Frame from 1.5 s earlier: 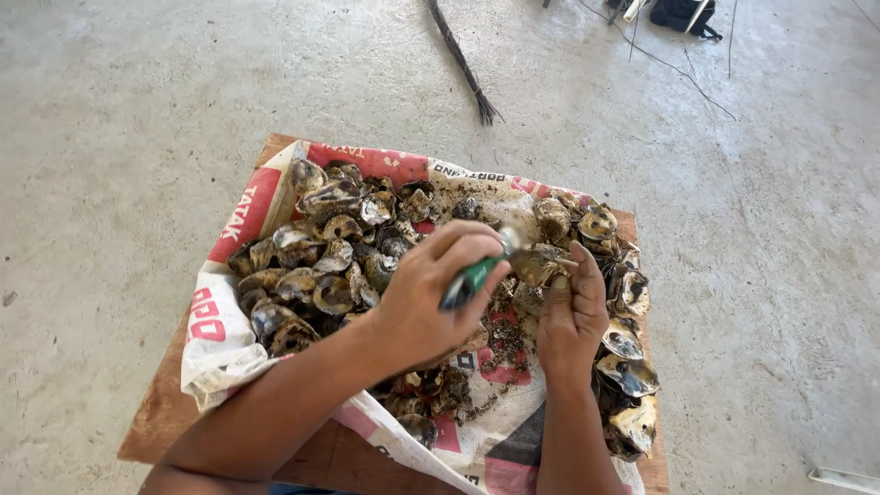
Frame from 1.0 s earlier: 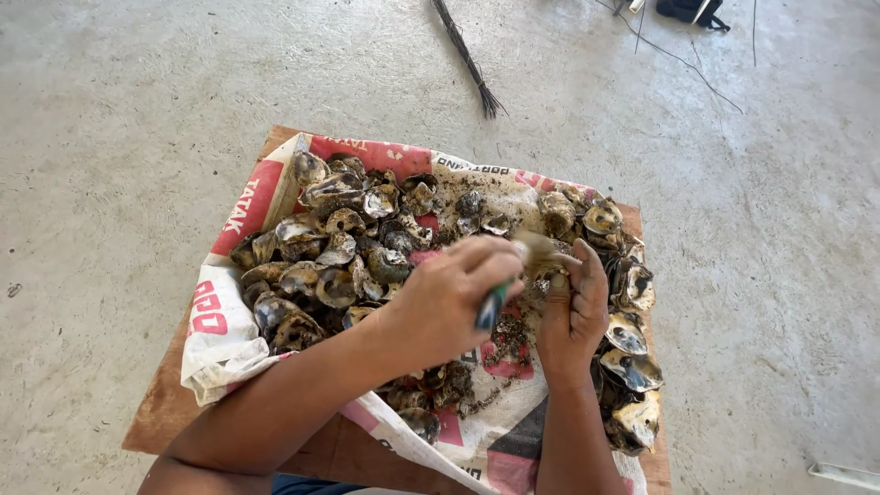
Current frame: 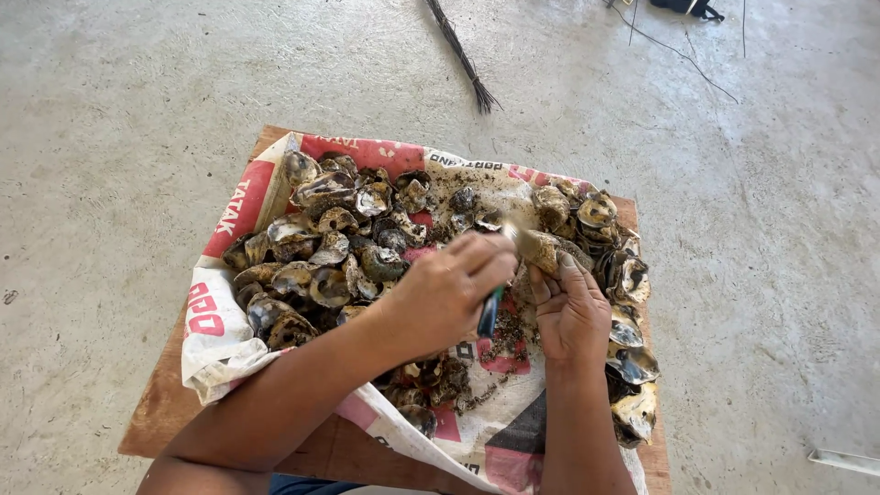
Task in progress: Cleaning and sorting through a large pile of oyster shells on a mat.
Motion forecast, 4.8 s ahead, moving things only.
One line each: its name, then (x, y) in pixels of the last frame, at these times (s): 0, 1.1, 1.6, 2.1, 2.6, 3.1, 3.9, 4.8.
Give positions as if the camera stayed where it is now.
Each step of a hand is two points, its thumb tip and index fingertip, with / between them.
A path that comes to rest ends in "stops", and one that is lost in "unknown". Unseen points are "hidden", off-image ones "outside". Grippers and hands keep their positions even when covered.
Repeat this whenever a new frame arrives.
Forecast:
green-handled paintbrush: (499, 275) (483, 268) (489, 281) (488, 267) (501, 287) (493, 280) (475, 280) (532, 285)
ridged olive-brown oyster shell: (542, 252) (543, 254) (543, 248) (536, 250) (532, 262) (536, 257) (594, 251) (724, 307)
left hand: (506, 285)/(516, 282) (504, 262)/(498, 248) (512, 279)/(507, 261) (494, 275)/(500, 265) (505, 302)/(522, 275) (505, 279)/(511, 258) (495, 293)/(493, 274) (544, 293)/(549, 267)
right hand: (574, 263)/(563, 255) (567, 270)/(571, 251) (569, 268)/(571, 250) (566, 266)/(564, 251) (542, 272)/(541, 255) (539, 271)/(552, 248) (613, 285)/(625, 265) (764, 332)/(755, 316)

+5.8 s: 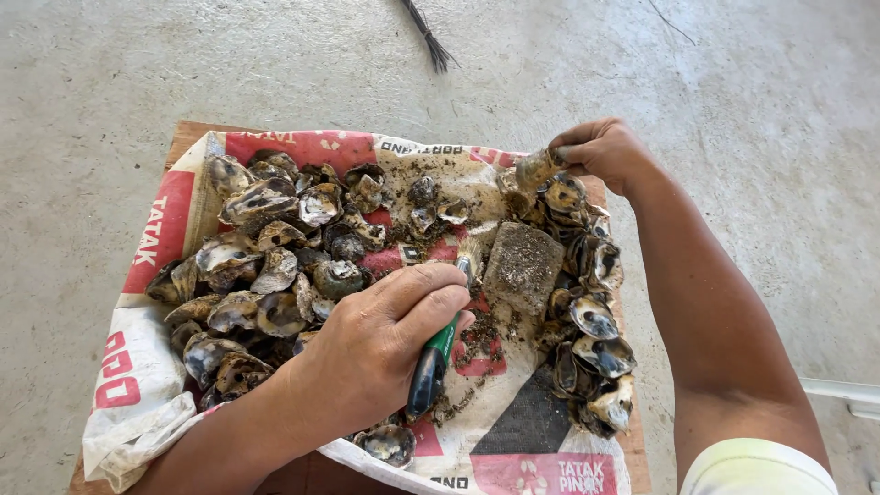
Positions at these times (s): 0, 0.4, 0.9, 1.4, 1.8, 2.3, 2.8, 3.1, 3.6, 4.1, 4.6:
green-handled paintbrush: (444, 330) (431, 323) (395, 314) (355, 344) (289, 337) (311, 329) stops
thick wooden stick: (388, 380) (388, 380) (388, 380) (388, 380) (388, 380) (388, 380) (388, 374) (416, 361) (502, 299) (512, 292) (515, 295)
ridged olive-brown oyster shell: (538, 169) (520, 181) (525, 179) (530, 177) stops
small pale shell fragment: (452, 210) (452, 210) (474, 203) (497, 195) (530, 262) (477, 261) stops
dark cupped oyster shell: (386, 444) (386, 444) (386, 444) (386, 444) (386, 444) (386, 444) (513, 355) (572, 310) (548, 266) stops
left hand: (466, 330)/(463, 298) (452, 322)/(445, 293) (418, 321)/(387, 285) (359, 371)/(338, 346) (260, 365)/(171, 321) (273, 362)/(270, 330) (362, 390)/(375, 349) (399, 395)/(396, 364) (496, 339)/(480, 281) (501, 334)/(490, 274) (501, 333)/(492, 273)
right hand: (558, 152)/(552, 145) (554, 164)/(533, 158) (487, 204)/(462, 187) (482, 217)/(485, 209) (540, 267)/(538, 248) (423, 426)/(452, 428) (529, 372)/(524, 356) (594, 315)/(590, 299) (554, 282)/(561, 252) (541, 294)/(562, 258) (545, 294)/(552, 262)

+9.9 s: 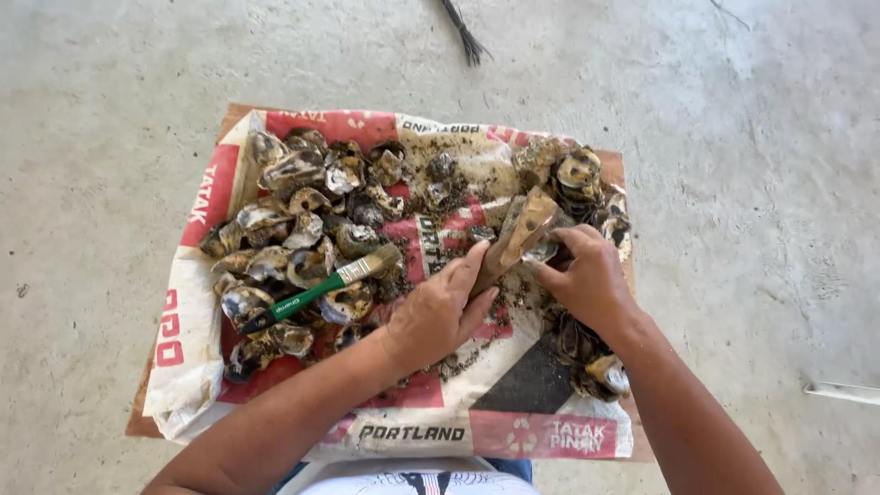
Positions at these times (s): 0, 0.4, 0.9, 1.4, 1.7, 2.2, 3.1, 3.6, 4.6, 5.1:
green-handled paintbrush: (325, 286) (325, 286) (325, 286) (325, 286) (325, 286) (346, 295) (418, 269) (428, 288) (328, 212) (328, 212)
thick wooden stick: (502, 252) (500, 263) (477, 264) (415, 311) (414, 333) (414, 333) (414, 333) (414, 333) (414, 333) (433, 315)
dark cupped oyster shell: (543, 247) (546, 253) (545, 243) (517, 268) (498, 263) (458, 247) (487, 235) (490, 232) (515, 239) (510, 234)
left hand: (491, 296)/(481, 239) (487, 300)/(479, 248) (466, 306)/(454, 249) (406, 349)/(395, 300) (383, 322)/(375, 290) (314, 324)/(316, 285) (405, 295)/(387, 268) (426, 307)/(418, 288) (364, 297)/(360, 265) (415, 343)/(415, 315)
right hand: (534, 266)/(551, 235) (535, 267)/(549, 245) (537, 274)/(554, 238) (507, 303)/(527, 253) (487, 291)/(510, 253) (484, 248)/(481, 227) (501, 254)/(502, 222) (505, 252)/(515, 217) (537, 239)/(522, 236) (519, 253)/(522, 240)

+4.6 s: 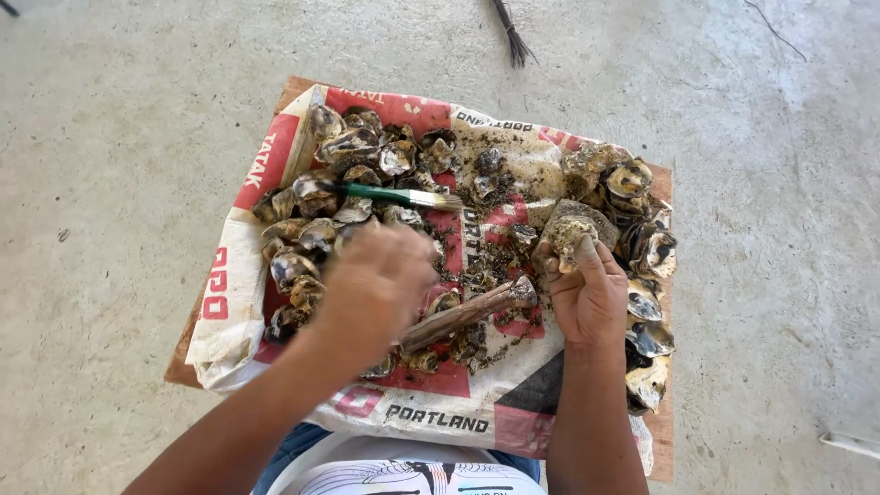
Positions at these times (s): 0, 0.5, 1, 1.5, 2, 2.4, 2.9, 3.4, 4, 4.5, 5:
thick wooden stick: (467, 313) (478, 305) (485, 251) (503, 258) (491, 254) (470, 294) (474, 282) (506, 233) (520, 247) (550, 230) (548, 238)
dark cupped oyster shell: (569, 238) (566, 231) (569, 235) (568, 237) (565, 238) (571, 238) (568, 246) (554, 238) (579, 231) (595, 236) (593, 242)
left hand: (420, 280)/(423, 247) (457, 331)/(458, 304) (477, 294)/(471, 253) (482, 296)/(495, 272) (477, 305)/(476, 255) (454, 338)/(449, 284) (456, 327)/(459, 280) (492, 246)/(513, 234) (527, 279)/(527, 257) (538, 273)/(535, 230) (531, 279)/(530, 234)
right hand: (592, 239)/(577, 235) (574, 251)/(578, 238) (596, 237)/(580, 235) (596, 241)/(587, 231) (595, 239)/(585, 229) (589, 244)/(578, 235) (579, 252)/(563, 241) (593, 256)/(564, 234) (595, 243)/(593, 222) (587, 239)/(589, 230) (584, 239)/(584, 230)

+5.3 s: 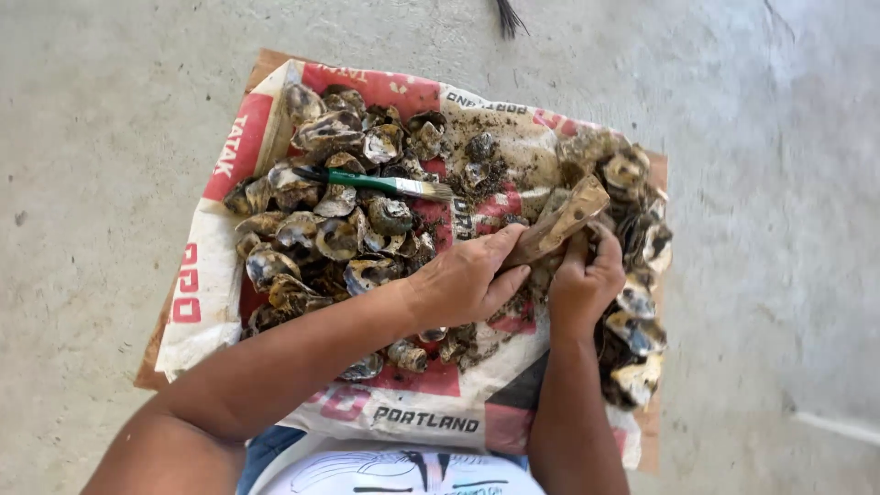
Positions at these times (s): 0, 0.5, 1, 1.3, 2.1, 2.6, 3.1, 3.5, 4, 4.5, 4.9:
thick wooden stick: (545, 234) (572, 220) (559, 214) (564, 219) (540, 216) (544, 229) (555, 236) (545, 237) (567, 205) (589, 233) (588, 227)
dark cupped oyster shell: (588, 232) (595, 233) (590, 234) (591, 235) (585, 229) (592, 224) (588, 246) (588, 240) (588, 232) (599, 255) (600, 250)
left hand: (524, 272)/(528, 230) (541, 272)/(549, 221) (534, 265)/(537, 213) (534, 266)/(541, 218) (522, 255)/(521, 225) (524, 272)/(524, 248) (529, 279)/(528, 243) (521, 277)/(521, 247) (532, 259)/(529, 232) (555, 290)/(563, 243) (555, 284)/(559, 240)
right hand: (581, 236)/(581, 223) (584, 238)/(585, 221) (582, 234)/(579, 229) (582, 235)/(580, 225) (584, 234)/(588, 223) (581, 231)/(599, 212) (567, 238)/(607, 211) (559, 232)/(603, 212) (559, 239)/(599, 219) (561, 233)/(603, 212) (566, 228)/(595, 217)

